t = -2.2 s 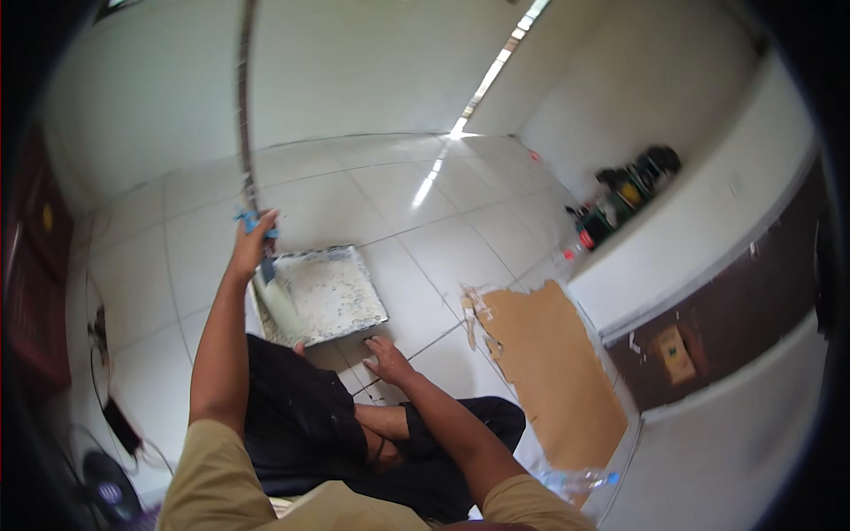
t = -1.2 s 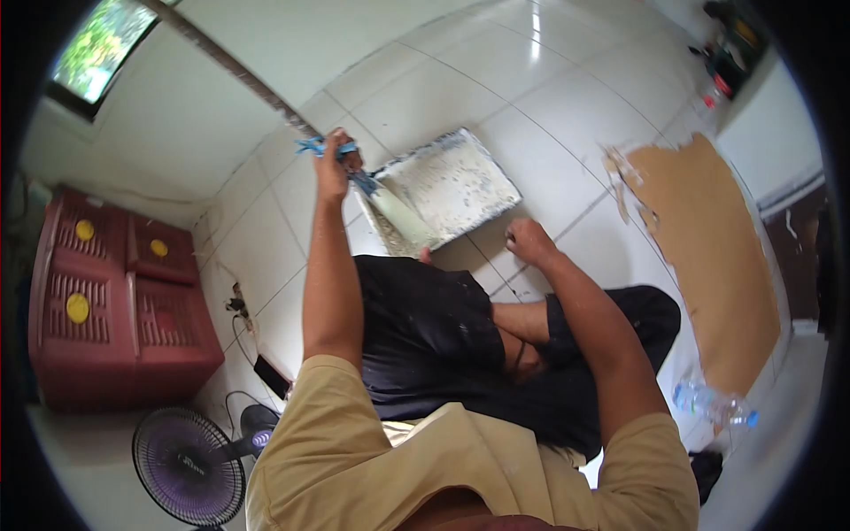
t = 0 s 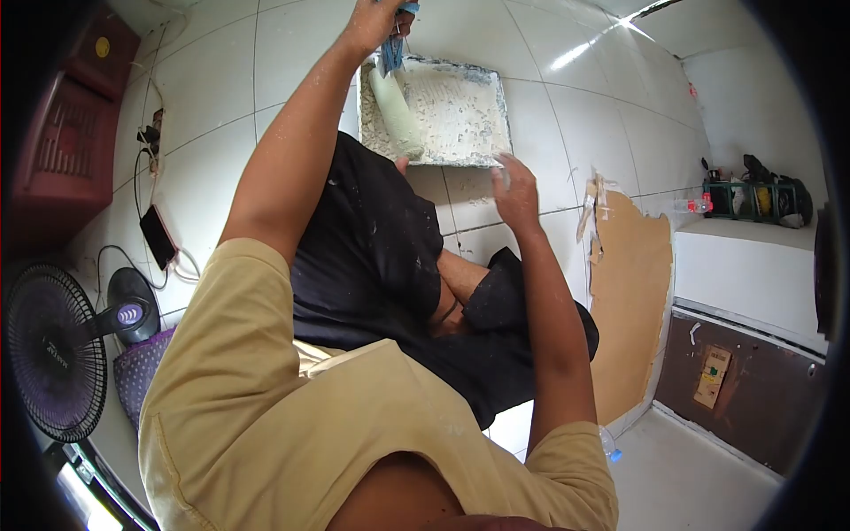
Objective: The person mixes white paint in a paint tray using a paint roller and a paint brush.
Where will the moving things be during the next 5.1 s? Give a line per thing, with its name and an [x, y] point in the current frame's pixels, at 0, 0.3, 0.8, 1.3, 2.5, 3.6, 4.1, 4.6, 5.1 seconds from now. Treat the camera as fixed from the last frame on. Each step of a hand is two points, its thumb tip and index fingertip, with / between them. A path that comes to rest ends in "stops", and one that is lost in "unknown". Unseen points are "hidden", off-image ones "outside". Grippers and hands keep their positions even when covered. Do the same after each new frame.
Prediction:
right hand: [493, 177]/[496, 160] [455, 221]/[497, 197] [428, 212]/[453, 179] [440, 213]/[472, 188] [474, 201]/[470, 196] [531, 54]/[526, 50] [483, 195]/[488, 192] [448, 202]/[467, 189] [479, 217]/[482, 191]

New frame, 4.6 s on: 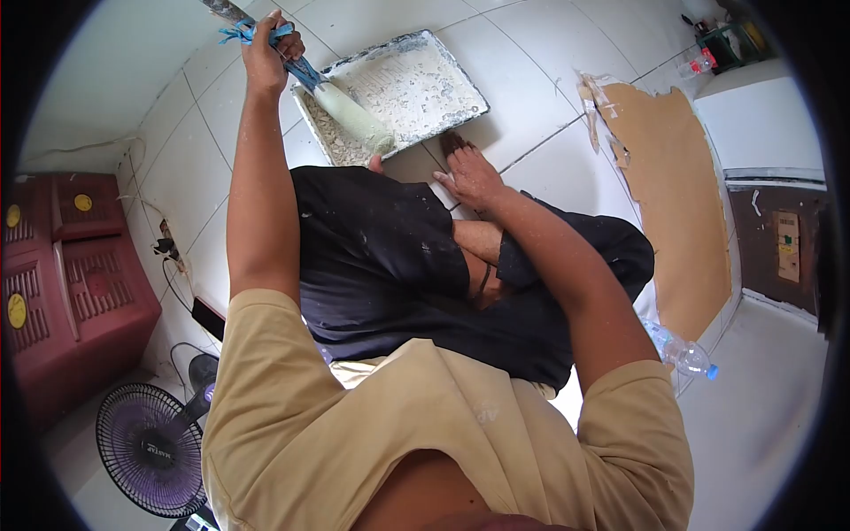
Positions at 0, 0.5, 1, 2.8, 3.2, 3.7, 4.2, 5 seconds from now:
right hand: [439, 175]/[454, 153] [476, 175]/[466, 148] [469, 165]/[464, 154] unknown

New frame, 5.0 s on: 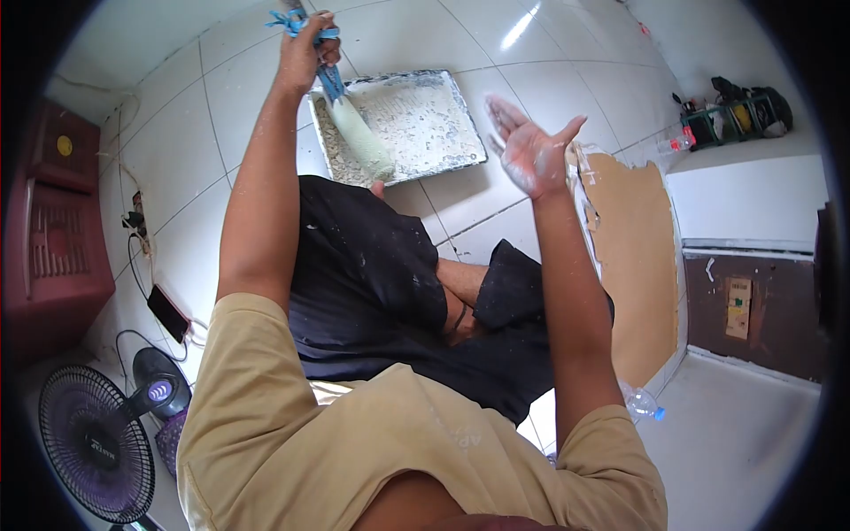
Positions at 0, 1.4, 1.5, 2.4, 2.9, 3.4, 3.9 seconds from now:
right hand: [593, 124]/[494, 98] [474, 221]/[475, 188] [474, 219]/[476, 187] [532, 107]/[489, 102] [476, 206]/[498, 172] [444, 226]/[453, 182] [445, 226]/[450, 184]

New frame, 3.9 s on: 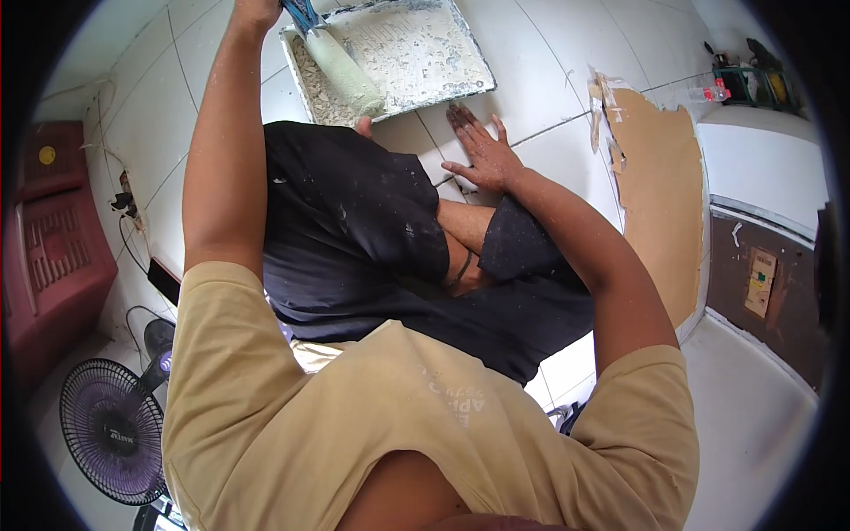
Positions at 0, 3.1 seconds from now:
right hand: [447, 163]/[451, 115] [475, 152]/[466, 124]

